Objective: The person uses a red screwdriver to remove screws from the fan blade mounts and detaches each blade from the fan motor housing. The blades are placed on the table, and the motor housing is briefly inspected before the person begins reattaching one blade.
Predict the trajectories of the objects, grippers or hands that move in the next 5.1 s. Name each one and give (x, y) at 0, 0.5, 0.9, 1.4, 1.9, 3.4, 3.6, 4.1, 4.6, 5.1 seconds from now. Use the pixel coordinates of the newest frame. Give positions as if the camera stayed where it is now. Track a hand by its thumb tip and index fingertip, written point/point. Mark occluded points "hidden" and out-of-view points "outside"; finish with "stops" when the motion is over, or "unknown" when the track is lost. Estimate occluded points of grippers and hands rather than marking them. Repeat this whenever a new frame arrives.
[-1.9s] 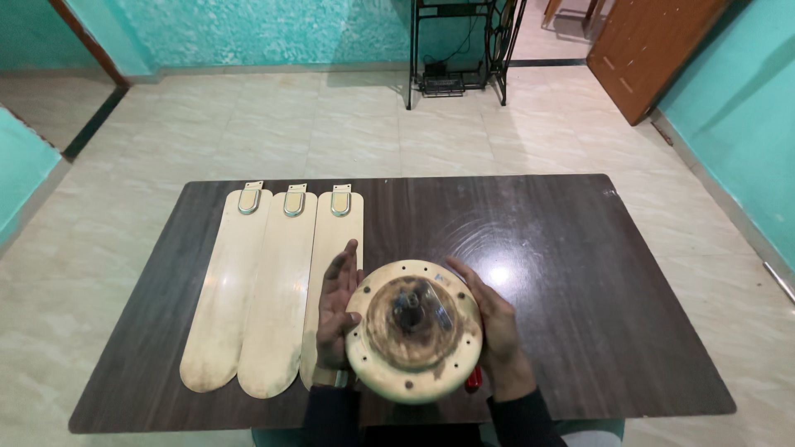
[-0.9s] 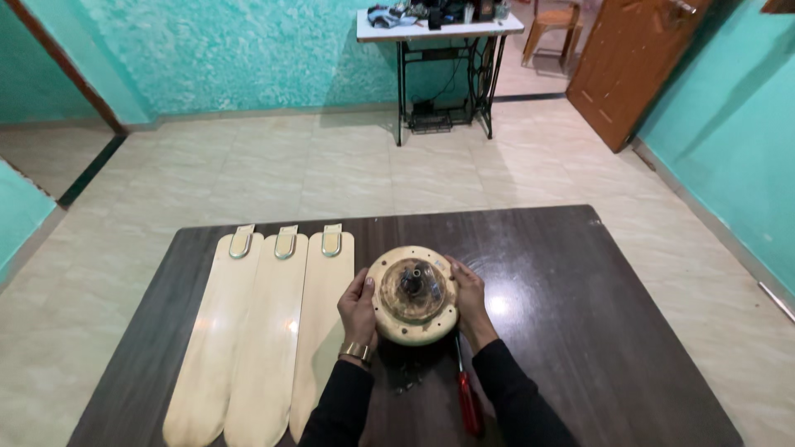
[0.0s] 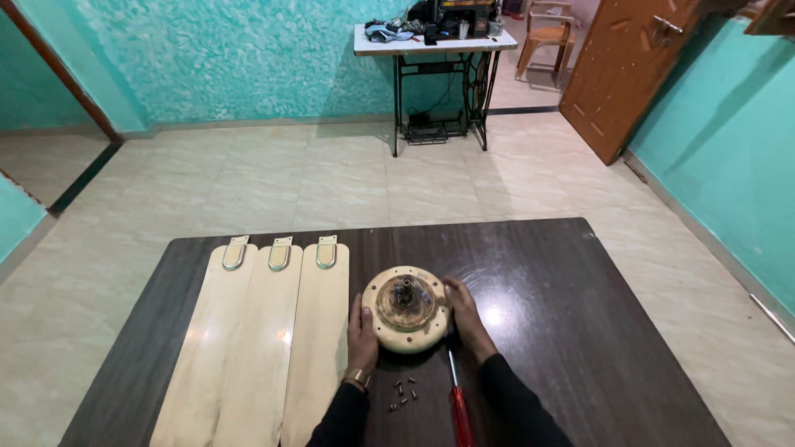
cream fan blade: (318, 343) (318, 343) (318, 343) (318, 343) (318, 343) (344, 360) (340, 339) (431, 383) (437, 378) (445, 385)
left hand: (366, 308)/(361, 294) (403, 337)/(358, 296) (401, 332)/(359, 294) (388, 321)/(358, 300) (376, 394)/(350, 369) (333, 392)/(316, 383) (345, 391)/(329, 379) (331, 409)/(329, 380) (318, 422)/(313, 401) (328, 418)/(327, 400)
right hand: (447, 286)/(442, 276) (435, 335)/(446, 288) (434, 333)/(449, 288) (437, 329)/(455, 293) (459, 357)/(473, 332) (480, 375)/(486, 353) (446, 414)/(439, 392) (570, 412)/(550, 397) (554, 394)/(547, 377) (507, 412)/(494, 393)

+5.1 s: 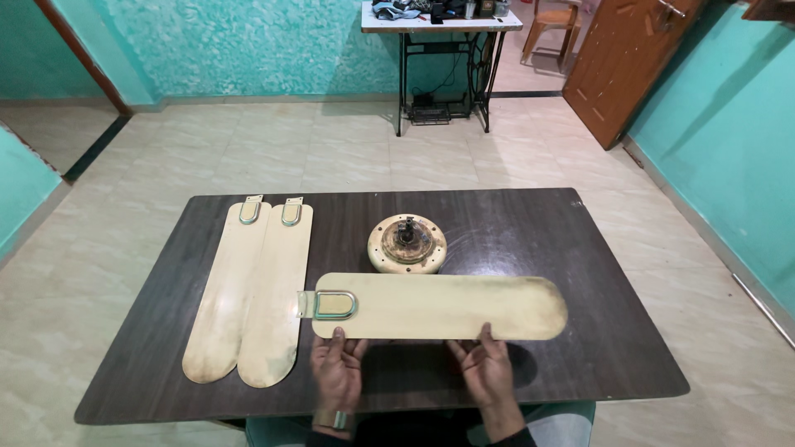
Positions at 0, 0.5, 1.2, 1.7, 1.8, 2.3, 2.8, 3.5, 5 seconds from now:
cream fan blade: (437, 307) (430, 300) (443, 319) (449, 312) (449, 312) (452, 315) (474, 319) (547, 328) (548, 328)
left hand: (337, 329)/(337, 317) (330, 327)/(330, 315) (330, 310)/(347, 284) (311, 341)/(338, 315) (313, 342)/(340, 314) (316, 341)/(346, 313) (348, 319)/(373, 296) (429, 315)/(438, 308) (388, 343)/(375, 319)
right hand: (488, 327)/(479, 315) (514, 318)/(493, 302) (519, 318)/(504, 301) (520, 318)/(507, 302) (519, 318)/(505, 302) (522, 319)/(504, 303) (531, 346)/(515, 332) (544, 328)/(540, 319) (542, 325)/(536, 319)

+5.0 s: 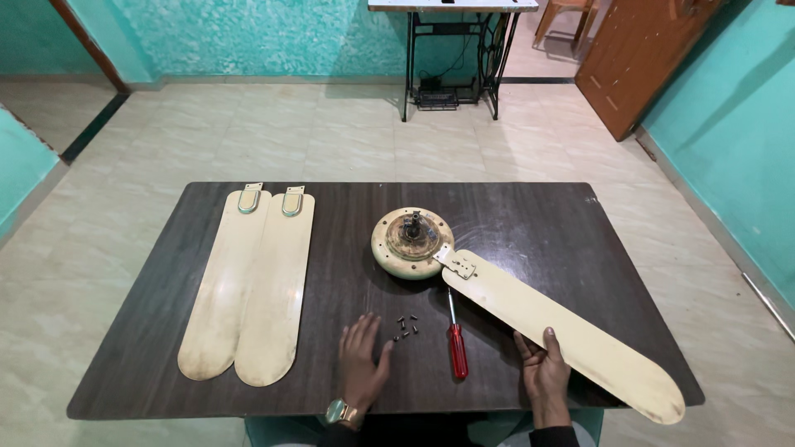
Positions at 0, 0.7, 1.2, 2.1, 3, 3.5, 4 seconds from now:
cream fan blade: (277, 282) (278, 283) (301, 290) (333, 292) stops
cream fan blade: (226, 278) (221, 278) (248, 280) (277, 285) stops
left hand: (388, 343)/(375, 318) (289, 286)/(243, 265) (301, 304)/(265, 281) (333, 305)/(298, 282) (334, 306)/(298, 284) (333, 307)/(296, 284) (361, 311)/(346, 289)

